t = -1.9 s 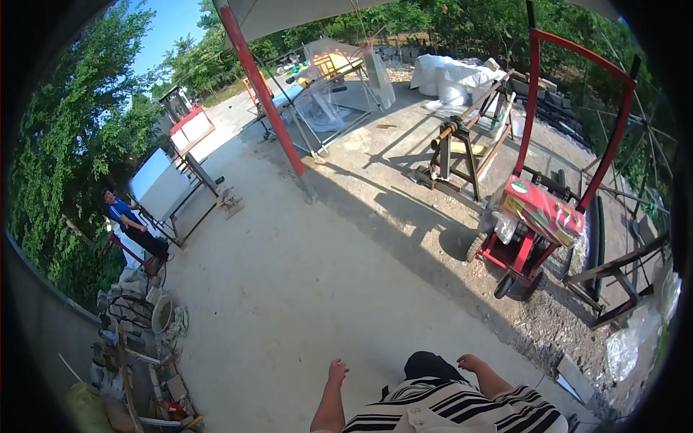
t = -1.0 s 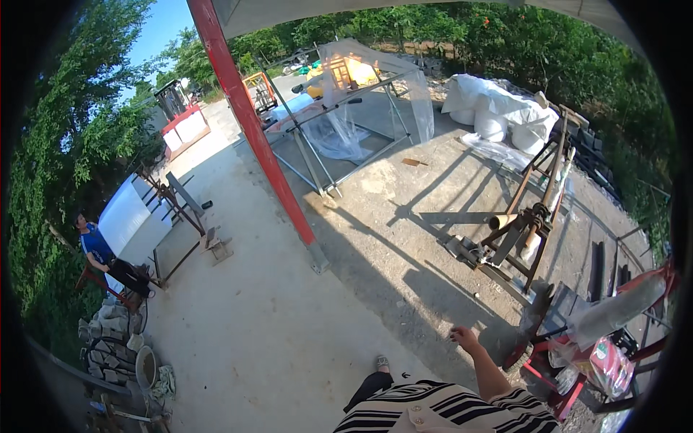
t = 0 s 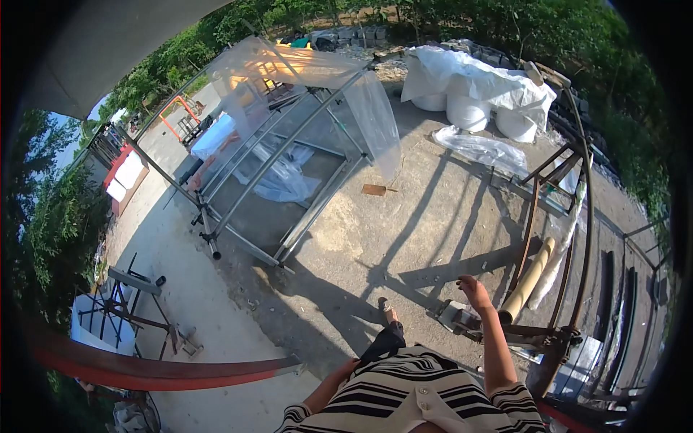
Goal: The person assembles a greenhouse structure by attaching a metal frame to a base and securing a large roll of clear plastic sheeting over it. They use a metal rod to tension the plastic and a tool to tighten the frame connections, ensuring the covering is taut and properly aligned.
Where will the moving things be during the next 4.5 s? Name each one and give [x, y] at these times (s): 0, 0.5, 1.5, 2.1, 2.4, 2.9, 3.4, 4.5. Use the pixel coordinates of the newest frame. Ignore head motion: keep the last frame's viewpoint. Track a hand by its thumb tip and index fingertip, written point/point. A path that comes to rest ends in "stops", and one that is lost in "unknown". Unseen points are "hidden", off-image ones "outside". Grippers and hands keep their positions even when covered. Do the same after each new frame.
large metal spring clip: hidden [377, 59] [379, 71] [361, 69] [355, 69] [352, 66] [321, 51] [369, 112]
clear plastic sheeting: [303, 92] [303, 92] [315, 92] [313, 101] [312, 96] [303, 109] [291, 122] [288, 133]
metal pipe winding reel with crank: [254, 141] [254, 141] [254, 141] [254, 141] [254, 141] [254, 141] [272, 122] [301, 104]
left hand: [364, 361]/[365, 363] [364, 150]/[362, 145] [326, 134]/[325, 133] [287, 135]/[286, 135] [311, 123]/[307, 124] [269, 151]/[264, 153] [212, 122]/[210, 121] [300, 184]/[289, 189]
right hand: [462, 286]/[459, 280] [429, 142]/[424, 148] [392, 84]/[392, 95] [371, 82]/[368, 90] [365, 81]/[362, 89] [360, 78]/[357, 85] [328, 58]/[322, 67] [375, 121]/[374, 122]

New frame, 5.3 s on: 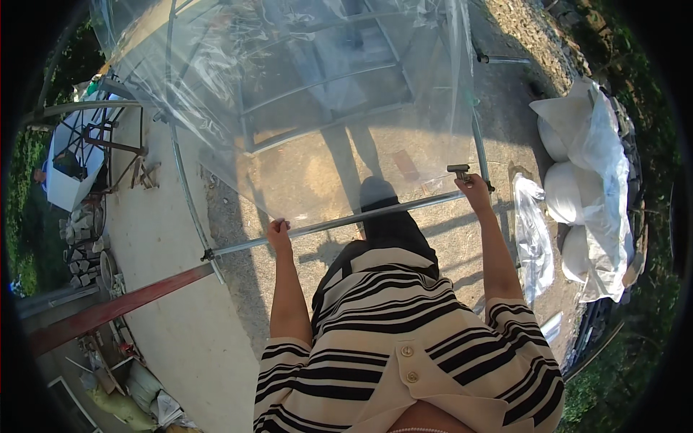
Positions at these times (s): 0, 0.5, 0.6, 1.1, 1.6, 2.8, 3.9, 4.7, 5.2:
large metal spring clip: [459, 170] [459, 177] [457, 177] [491, 111] hidden outside hidden hidden hidden
clear plastic sheeting: [325, 108] [322, 100] [315, 83] outside outside outside [316, 39] outside [326, 13]
metal pipe winding reel with crank: [319, 97] [319, 97] [319, 97] outside [270, 3] outside [285, 26] outside [283, 1]
right hand: [456, 180]/[462, 181] [456, 189]/[463, 189] [455, 188]/[462, 188] [488, 122]/[475, 124] outside unknown

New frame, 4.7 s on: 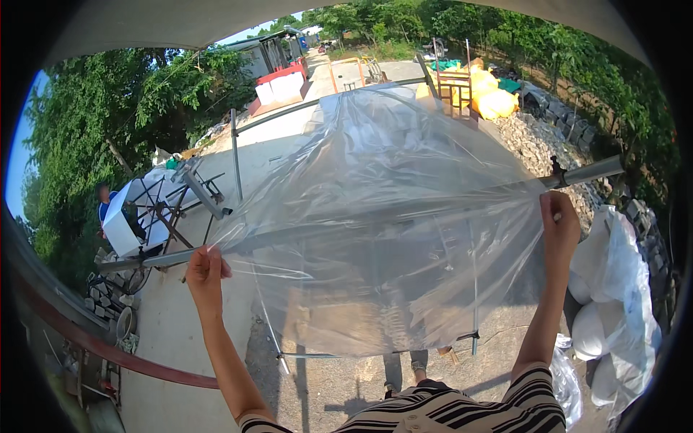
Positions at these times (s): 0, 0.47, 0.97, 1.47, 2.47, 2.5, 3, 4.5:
clear plastic sheeting: [379, 222] [389, 226] [387, 228] [365, 236] [385, 230] [386, 227] [388, 223] [380, 224]
metal pipe winding reel with crank: [352, 227] [363, 225] [367, 224] [361, 224] [359, 225] [359, 223] [369, 224] [362, 225]
left hand: [219, 254]/[218, 245] [276, 311]/[271, 300] [324, 236]/[322, 230] [233, 222]/[239, 223] [283, 317]/[284, 312] [286, 326]/[288, 321] [332, 273]/[336, 271] [270, 325]/[273, 318]
right hand: [542, 191]/[548, 185] [522, 270]/[525, 274] [460, 230]/[458, 226] [497, 146]/[486, 154] [508, 297]/[512, 288] [505, 308]/[507, 300] [455, 229]/[452, 227] [520, 289]/[518, 283]

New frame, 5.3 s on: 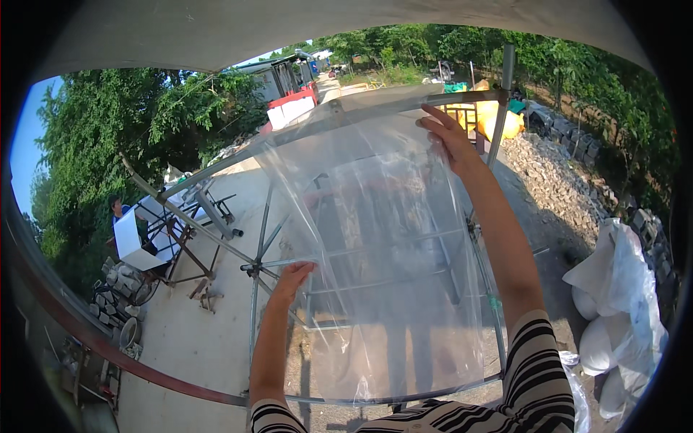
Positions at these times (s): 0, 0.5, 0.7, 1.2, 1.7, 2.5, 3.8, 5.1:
clear plastic sheeting: [379, 244] [392, 246] [392, 248] [379, 237] [371, 219] [371, 219] [350, 186] [377, 170]
metal pipe winding reel with crank: [366, 249] [376, 252] [371, 253] [381, 237] stops
left hand: [310, 266]/[312, 265] [237, 277]/[226, 266] [380, 245]/[377, 216] [413, 272]/[394, 245] [526, 287]/[525, 274] [557, 234]/[556, 230] [394, 158]/[391, 166] [395, 142]/[400, 145]
right hand: [425, 122]/[422, 112] [507, 171]/[503, 166] [508, 192]/[506, 186] [516, 306]/[520, 296] [582, 402]/[581, 401] [578, 246]/[579, 248] [487, 147]/[489, 149] [401, 130]/[397, 130]

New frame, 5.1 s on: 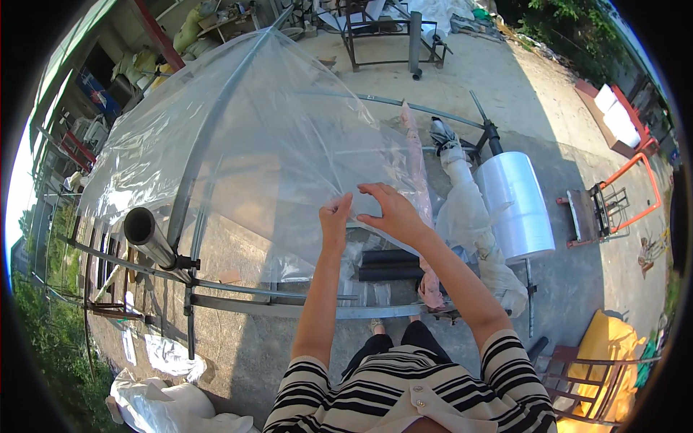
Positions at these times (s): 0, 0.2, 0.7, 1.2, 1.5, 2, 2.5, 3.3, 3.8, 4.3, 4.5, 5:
clear plastic sheeting: [265, 162] [273, 156] [279, 172] [262, 173] [272, 174] [291, 145] [325, 171] [278, 159] [268, 149] stops
metal pipe winding reel with crank: [211, 189] [211, 189] [211, 189] [211, 189] [211, 189] [211, 189] [211, 189] [211, 189] [206, 201] [243, 172] [248, 172] [221, 169]
left hand: [350, 195]/[348, 208] [341, 217]/[336, 235] [331, 255]/[331, 251] [378, 236]/[376, 234] [392, 202]/[393, 204] [396, 171]/[397, 173] [419, 282]/[420, 287] [375, 324]/[373, 318] [214, 354]/[193, 352] [227, 349]/[218, 347] [239, 350]/[233, 348] [250, 356]/[246, 358]
right hand: [364, 205]/[366, 194] [387, 142]/[388, 143] [437, 175]/[434, 155] [401, 193]/[401, 199] [419, 111]/[423, 101] [458, 92]/[466, 78] [546, 193]/[544, 191] [459, 200]/[453, 182] [220, 233]/[231, 164] [94, 274]/[70, 266] [210, 330]/[192, 324] [359, 322]/[357, 311]

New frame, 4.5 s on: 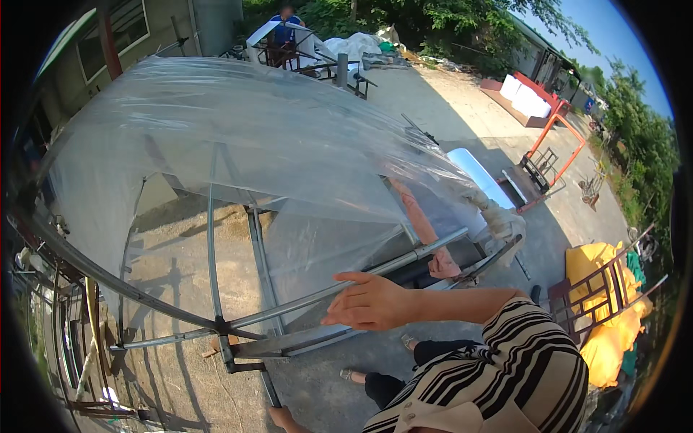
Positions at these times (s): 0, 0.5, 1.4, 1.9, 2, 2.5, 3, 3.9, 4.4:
metal pipe winding reel with crank: [213, 227] [186, 227] [185, 224] [197, 229] [195, 231] [193, 229] [208, 251] [206, 225] [198, 221]
left hand: [284, 408]/[275, 409] [303, 407]/[299, 411] [305, 416]/[303, 421] [282, 424]/[276, 431] [274, 428]/outside outside outside [223, 411]/[220, 419] [300, 371]/[293, 376]
right hand: [346, 323]/[327, 322] [445, 266]/[443, 254] [435, 257]/[421, 260] [463, 184]/[452, 173] [464, 155]/[450, 143] unknown

